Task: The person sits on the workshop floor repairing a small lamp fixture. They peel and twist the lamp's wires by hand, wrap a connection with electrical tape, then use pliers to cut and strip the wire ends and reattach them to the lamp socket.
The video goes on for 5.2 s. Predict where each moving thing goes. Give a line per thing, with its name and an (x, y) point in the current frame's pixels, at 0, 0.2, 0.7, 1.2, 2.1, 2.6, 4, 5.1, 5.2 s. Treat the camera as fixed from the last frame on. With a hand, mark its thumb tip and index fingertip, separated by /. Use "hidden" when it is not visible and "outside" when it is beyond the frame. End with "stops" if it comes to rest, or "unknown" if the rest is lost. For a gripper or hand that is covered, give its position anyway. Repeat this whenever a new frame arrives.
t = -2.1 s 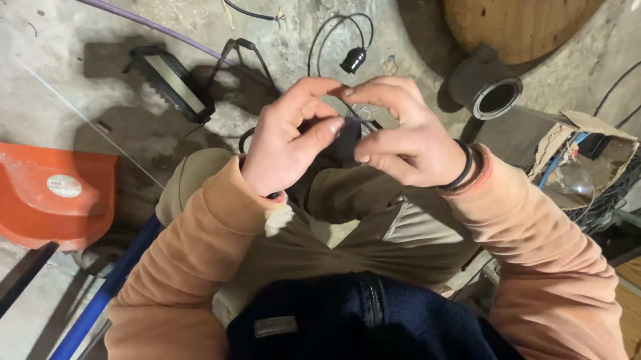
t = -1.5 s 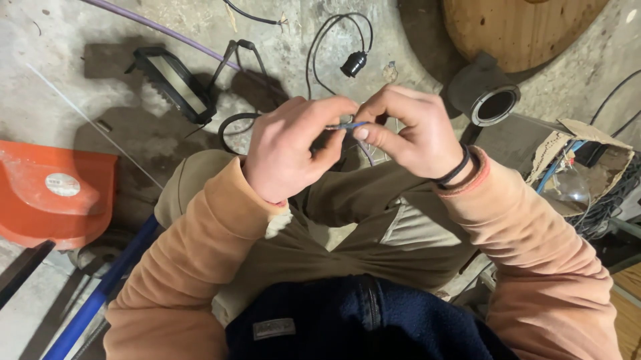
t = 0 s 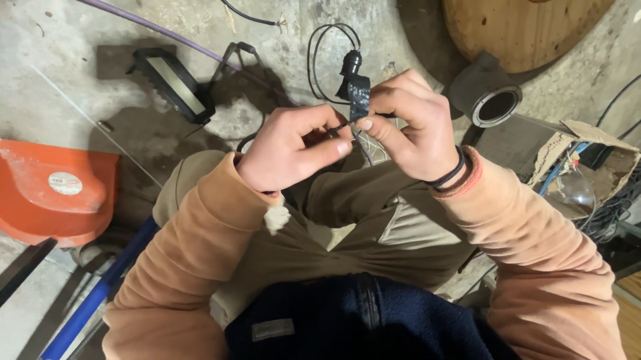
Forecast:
strip of black electrical tape: (359, 97) (343, 122) (340, 161) (319, 143) (280, 92) (278, 87) hidden (290, 133) (293, 135)
black lamp socket with thin black cord: (351, 63) (350, 66) (348, 66) (381, 61) (399, 87) (404, 84) (405, 72) (395, 81) (398, 82)
dark grey floodlight cable with stripped ends: (245, 140) (244, 141) (240, 144) (291, 133) (289, 165) (285, 166) (284, 159) (284, 173) (284, 173)
left hand: (344, 147)/(342, 142) (330, 134)/(342, 132) (334, 158)/(335, 121) (308, 139)/(308, 122) (273, 122)/(254, 74) (255, 120)/(242, 83) (286, 120)/(304, 116) (267, 130)/(271, 100) (270, 132)/(279, 94)
right hand: (358, 123)/(368, 109) (355, 136)/(359, 125) (366, 151)/(352, 150) (339, 144)/(329, 129) (301, 133)/(285, 109) (309, 127)/(301, 111) (324, 129)/(330, 110) (317, 137)/(308, 121) (320, 139)/(307, 123)

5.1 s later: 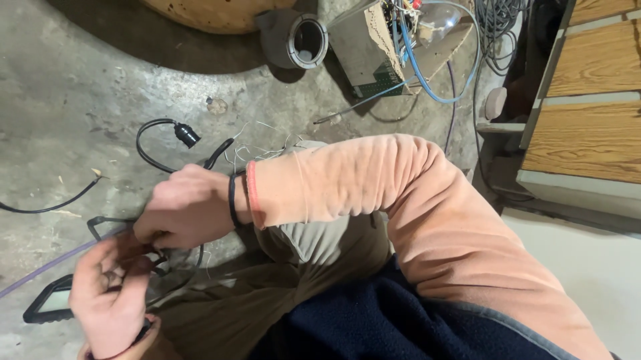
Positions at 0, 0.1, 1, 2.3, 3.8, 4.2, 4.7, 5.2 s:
strip of black electrical tape: (150, 255) (154, 254) hidden (176, 228) (192, 175) (237, 188) (226, 177) (214, 165)
black lamp socket with thin black cord: (186, 135) (186, 136) (160, 145) (147, 157) (133, 168) (159, 168) (136, 188) (155, 169)
dark grey floodlight cable with stripped ends: (190, 272) (191, 272) hidden hidden (120, 281) (135, 261) (151, 240) (163, 222)
left hand: (141, 262)/(118, 244) (146, 260)/(121, 233) (200, 244)/(176, 225) (168, 216)/(171, 205) (163, 219)/(155, 204) (195, 204)/(184, 181) (184, 231)/(165, 242) (297, 262)/(295, 216)
right hand: (162, 246)/(146, 241) (162, 248)/(141, 248) (156, 210)/(160, 204) (176, 208)/(180, 194) (184, 197)/(184, 182) (206, 173)/(212, 154) (191, 195)/(186, 185) (175, 131)/(188, 124)

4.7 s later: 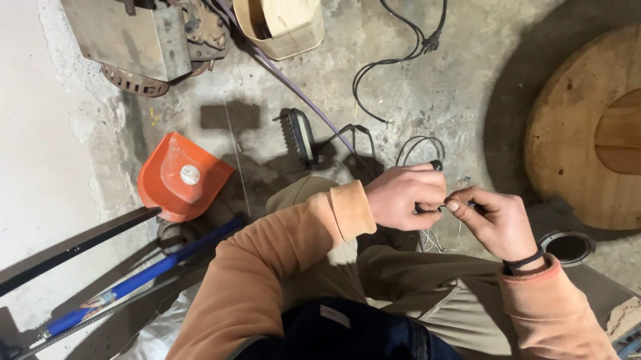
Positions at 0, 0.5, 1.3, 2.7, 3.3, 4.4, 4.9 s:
strip of black electrical tape: (450, 220) (460, 210) (437, 207) hidden hidden hidden hidden
dark grey floodlight cable with stripped ends: (380, 181) (383, 182) hidden hidden (408, 189) hidden (428, 219)
left hand: (435, 216)/(420, 205) (432, 313)/(478, 298) (430, 206)/(435, 194) (436, 207)/(457, 182) (422, 184)/(432, 177) (435, 241)/(435, 232) (427, 260)/(423, 247)
right hand: (449, 207)/(451, 199) (486, 179)/(487, 184) (447, 208)/(448, 201) (460, 198)/(456, 208) (457, 197)/(448, 189) (466, 249)/(469, 244) (458, 267)/(464, 262)

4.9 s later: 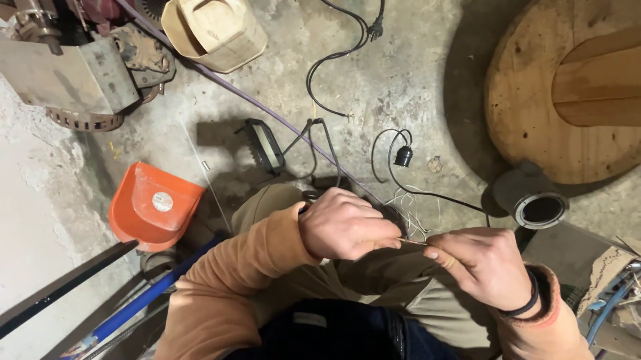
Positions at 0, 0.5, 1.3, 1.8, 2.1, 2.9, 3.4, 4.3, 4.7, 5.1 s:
black lamp socket with thin black cord: (403, 156) (414, 164) (409, 174) (402, 141) (402, 141) (402, 141) (402, 141) (422, 170) (415, 199) (416, 209)
dark grey floodlight cable with stripped ends: (391, 210) (383, 213) (369, 218) (374, 175) (361, 151) (358, 154) (350, 147) (334, 212) (322, 222) (330, 207)
left hand: (395, 251)/(390, 238) (376, 200)/(381, 193) (380, 198)/(377, 186) (341, 191)/(342, 186) (328, 167)/(330, 161) (337, 186)/(338, 184) (349, 198)/(348, 194) (379, 322)/(382, 310) (377, 339)/(373, 327) (385, 304)/(380, 298)
right hand: (427, 252)/(433, 246) (410, 204)/(405, 196) (426, 194)/(422, 188) (454, 177)/(450, 174) (368, 202)/(360, 193) (453, 236)/(456, 225) (527, 244)/(536, 242) (402, 328)/(419, 327) (399, 341)/(418, 338) (404, 317)/(407, 316)

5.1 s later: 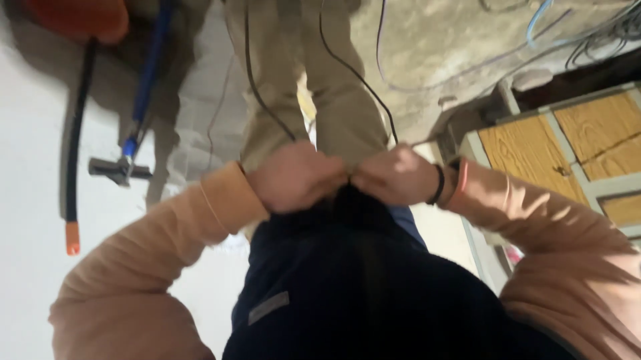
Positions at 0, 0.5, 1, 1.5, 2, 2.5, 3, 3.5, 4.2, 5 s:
black lamp socket with thin black cord: (359, 78) (400, 55) (396, 39) (393, 41) (390, 44) (421, 48) (407, 52) (399, 48) (416, 53) (385, 59)
dark grey floodlight cable with stripped ends: (254, 90) (271, 63) (266, 46) (282, 36) (271, 43) (263, 49) (260, 55) (270, 46) (272, 48) (269, 63)
left hand: (339, 187)/(335, 179) (343, 133)/(346, 123) (340, 108)/(338, 101) (342, 95)/(333, 94) (347, 101)/(341, 99) (343, 101)/(340, 97) (339, 106)/(337, 100) (346, 101)/(341, 95) (341, 102)/(340, 101) (332, 109)/(337, 102)
right hand: (358, 185)/(361, 182) (368, 132)/(363, 124) (356, 109)/(360, 98) (355, 101)/(357, 93) (361, 103)/(361, 96) (363, 101)/(359, 94) (357, 104)/(351, 98) (357, 104)/(361, 99) (355, 103)/(361, 94) (357, 114)/(361, 112)

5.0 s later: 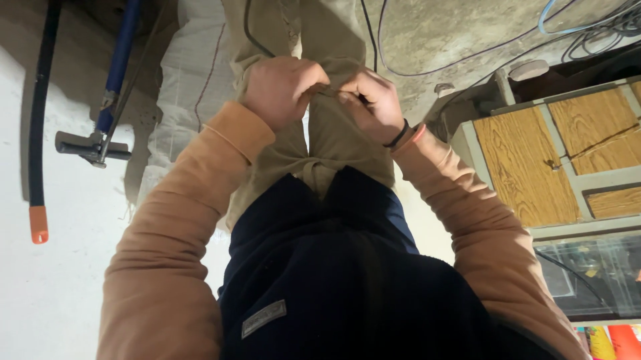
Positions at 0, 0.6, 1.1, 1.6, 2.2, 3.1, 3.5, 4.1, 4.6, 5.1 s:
black lamp socket with thin black cord: (372, 38) (370, 56) (368, 58) (369, 52) (373, 53) (370, 55) (375, 56) (370, 53) (377, 45) (372, 41)
dark grey floodlight cable with stripped ends: (248, 35) (260, 44) (263, 53) (259, 51) (255, 50) (261, 55) stops
left hand: (315, 89)/(320, 82) (311, 100)/(308, 96) (310, 100)/(310, 96) (312, 96)/(313, 95) (318, 93)/(309, 88) (313, 94)/(309, 87) (312, 90)/(306, 85) (312, 86)/(309, 85) (302, 79)/(302, 78) (307, 80)/(305, 75)
right hand: (340, 96)/(345, 93) (322, 98)/(322, 98) (328, 97)/(327, 102) (324, 95)/(324, 86) (318, 92)/(319, 84) (318, 94)/(323, 83) (317, 92)/(325, 81) (322, 87)/(326, 84) (352, 64)/(348, 68) (355, 53)/(348, 61)

